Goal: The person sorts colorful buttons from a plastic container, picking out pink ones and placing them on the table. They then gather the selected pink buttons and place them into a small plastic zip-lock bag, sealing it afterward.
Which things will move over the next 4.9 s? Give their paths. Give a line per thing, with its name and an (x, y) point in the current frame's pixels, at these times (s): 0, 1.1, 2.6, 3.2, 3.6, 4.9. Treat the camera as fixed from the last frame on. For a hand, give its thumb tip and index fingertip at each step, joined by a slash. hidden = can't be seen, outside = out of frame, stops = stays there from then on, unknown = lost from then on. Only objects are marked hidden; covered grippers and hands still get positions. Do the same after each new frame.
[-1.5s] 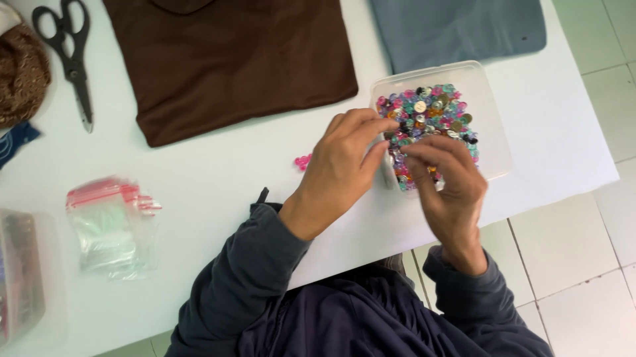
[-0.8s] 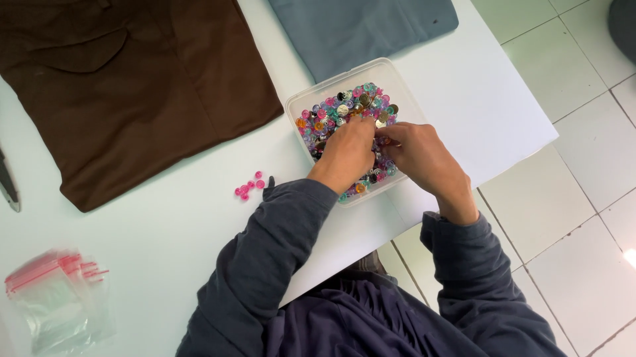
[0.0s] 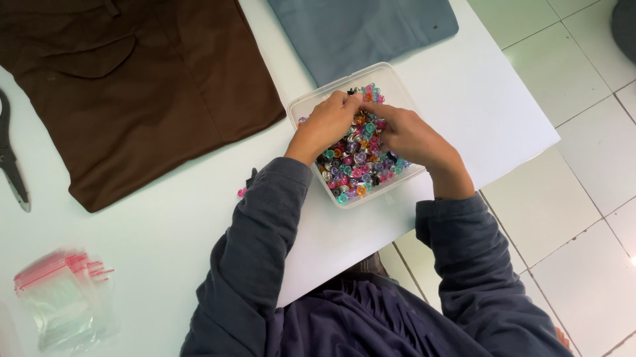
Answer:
left hand: (357, 92)/(349, 104) (370, 103)/(376, 100) (368, 129)/(378, 115) (364, 125)/(376, 111) (373, 131)/(379, 118) (228, 197)/(233, 194)
right hand: (390, 139)/(364, 106) (401, 137)/(376, 107) (400, 137)/(390, 111) (389, 151)/(381, 143) (384, 137)/(381, 127) (235, 197)/(227, 182)

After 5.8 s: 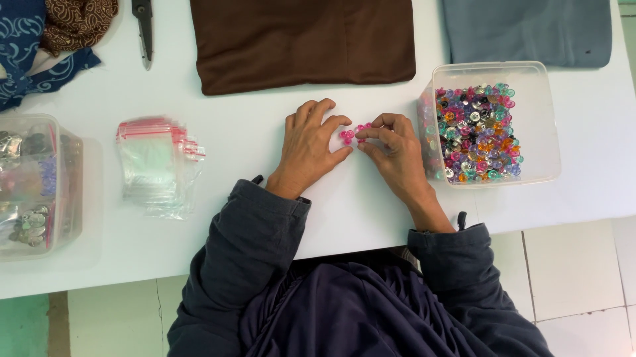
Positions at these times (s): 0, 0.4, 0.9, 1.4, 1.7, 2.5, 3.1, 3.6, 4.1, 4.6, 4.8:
small clear zip-lock bag: hidden hidden hidden hidden hidden (161, 174) (247, 183) (346, 173) (370, 141) (361, 128) (348, 132)
left hand: (348, 148)/(346, 125) (348, 144)/(345, 128) (349, 143)/(346, 126) (276, 164)/(275, 153) (144, 192)/(136, 183) (145, 199)/(125, 187) (243, 168)/(257, 165) (349, 175)/(352, 178) (382, 151)/(365, 145) (377, 155)/(367, 157) (365, 153)/(359, 156)
right hand: (361, 144)/(359, 135) (360, 141)/(355, 132) (362, 138)/(361, 124) (335, 142)/(329, 133) (232, 164)/(225, 159) (168, 176)/(167, 172) (264, 204)/(259, 204) (372, 169)/(365, 165) (375, 158)/(382, 156) (362, 162)/(378, 160) (364, 160)/(377, 160)

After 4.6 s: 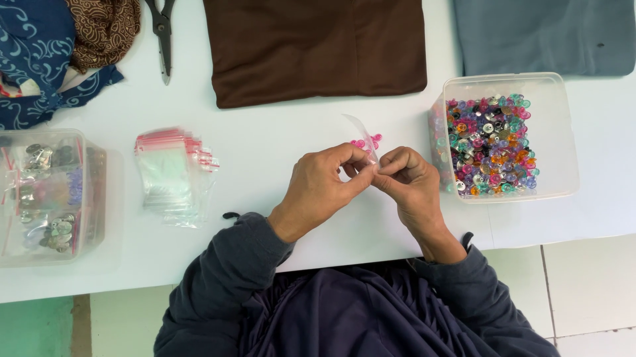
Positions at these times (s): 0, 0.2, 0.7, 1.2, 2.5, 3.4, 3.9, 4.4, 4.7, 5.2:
small clear zip-lock bag: (364, 141) (351, 144) (353, 158) (347, 158) (338, 140) (348, 121) (355, 132) (372, 165) (339, 162) (337, 160)
left hand: (379, 169)/(369, 170) (367, 167)/(361, 169) (353, 165)/(345, 172) (341, 166)/(334, 174) (348, 154)/(339, 167) (344, 146)/(344, 134) (343, 146)/(351, 152) (360, 165)/(353, 178) (332, 149)/(331, 159) (332, 153)/(332, 159)
right hand: (366, 174)/(382, 172) (368, 172)/(380, 172) (359, 164)/(370, 170) (354, 162)/(363, 169) (360, 153)/(360, 153) (375, 143)/(370, 145) (381, 130)/(376, 138) (382, 151)/(364, 155) (380, 128)/(366, 123) (379, 139)/(378, 133)

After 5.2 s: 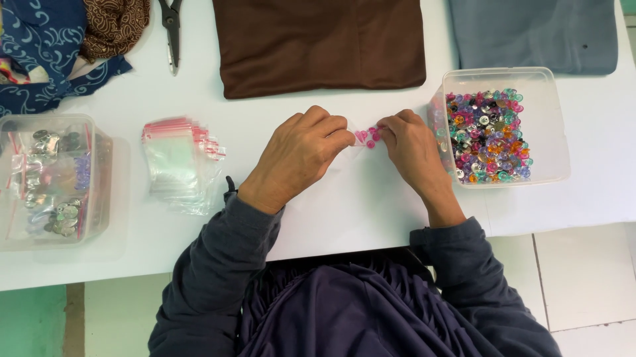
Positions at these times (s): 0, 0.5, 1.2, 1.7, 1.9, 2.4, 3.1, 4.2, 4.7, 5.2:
small clear zip-lock bag: (348, 147) (355, 145) (360, 139) (350, 124) (346, 117) (335, 100) (351, 111) (345, 114) (339, 120) (348, 126)
pink button: (380, 128) (363, 137) hidden hidden hidden hidden (344, 122) hidden hidden hidden
left hand: (344, 140)/(343, 146) (344, 138)/(349, 146) (348, 140)/(356, 145) (362, 139)/(365, 146) (365, 139)/(368, 144) (333, 110)/(333, 109) (345, 111)/(345, 108) (341, 120)/(344, 117) (338, 129)/(340, 126) (344, 135)/(345, 137)
right hand: (385, 132)/(383, 126) (362, 144)/(367, 133) (374, 137)/(366, 130) (393, 138)/(379, 145) (392, 136)/(385, 149) (393, 102)/(374, 93) (360, 134)/(371, 134) (380, 128)/(376, 121) (380, 132)/(379, 128) (375, 125)/(385, 121)

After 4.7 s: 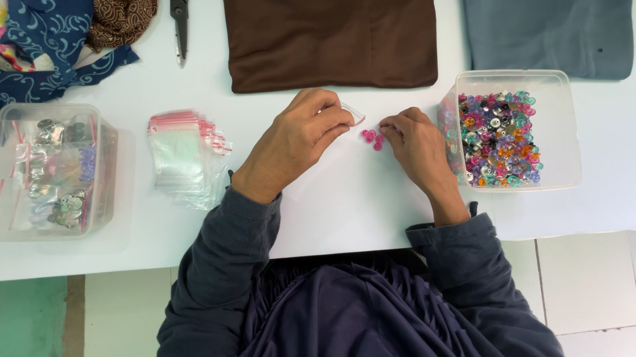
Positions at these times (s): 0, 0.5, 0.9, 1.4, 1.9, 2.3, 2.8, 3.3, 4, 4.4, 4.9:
small clear zip-lock bag: (350, 118) (359, 125) (357, 126) (363, 132) (360, 125) (384, 122) (375, 130) (366, 125) (354, 119) (355, 124) (363, 128)
pink button: hidden hidden hidden hidden hidden (371, 126) hidden hidden hidden (348, 142) (354, 147)
pink button: (381, 131) (386, 120) (366, 124) hidden hidden hidden hidden hidden hidden hidden hidden
left hand: (348, 127)/(350, 124) (354, 134)/(355, 135) (354, 137)/(355, 141) (360, 136)/(363, 137) (365, 132)/(369, 106) (334, 115)/(341, 102) (367, 126)/(365, 123) (386, 148)/(387, 153) (349, 133)/(352, 132) (353, 136)/(354, 135) (360, 136)/(359, 135)
right hand: (388, 131)/(387, 127) (385, 124)/(395, 120) (367, 127)/(374, 122) (374, 137)/(366, 128) (373, 134)/(374, 126) (396, 127)/(398, 121) (386, 132)/(382, 124) (385, 144)/(377, 136) (376, 152)/(374, 142) (387, 152)/(382, 142) (382, 118)/(377, 109)

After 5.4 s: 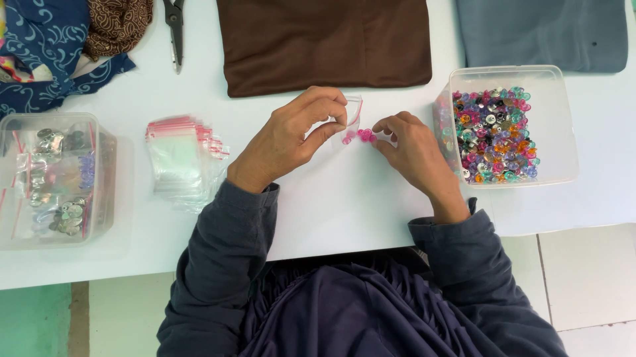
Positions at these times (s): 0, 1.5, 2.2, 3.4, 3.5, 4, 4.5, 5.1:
small clear zip-lock bag: (349, 120) (336, 122) (362, 137) (336, 122) (342, 125) (353, 132) (335, 119) (351, 137)
pink button: (368, 133) (365, 134) (370, 117) hidden hidden hidden hidden hidden
pink button: (364, 138) (364, 138) hidden (363, 140) (367, 136) (353, 130) (333, 122) hidden
pink button: (361, 133) (361, 133) (361, 133) (361, 133) (361, 133) (358, 132) (357, 132) (354, 113)
left hand: (341, 127)/(344, 126) (324, 123)/(326, 123) (361, 140)/(365, 135) (326, 124)/(329, 122) (333, 128)/(336, 126) (348, 135)/(351, 131) (323, 122)/(325, 120) (350, 134)/(355, 131)
right hand: (381, 143)/(378, 131) (374, 139)/(369, 131) (369, 122)/(369, 107) (368, 145)/(372, 137) (371, 141)/(375, 134) (368, 111)/(366, 100) (361, 138)/(360, 129) (355, 111)/(354, 102)

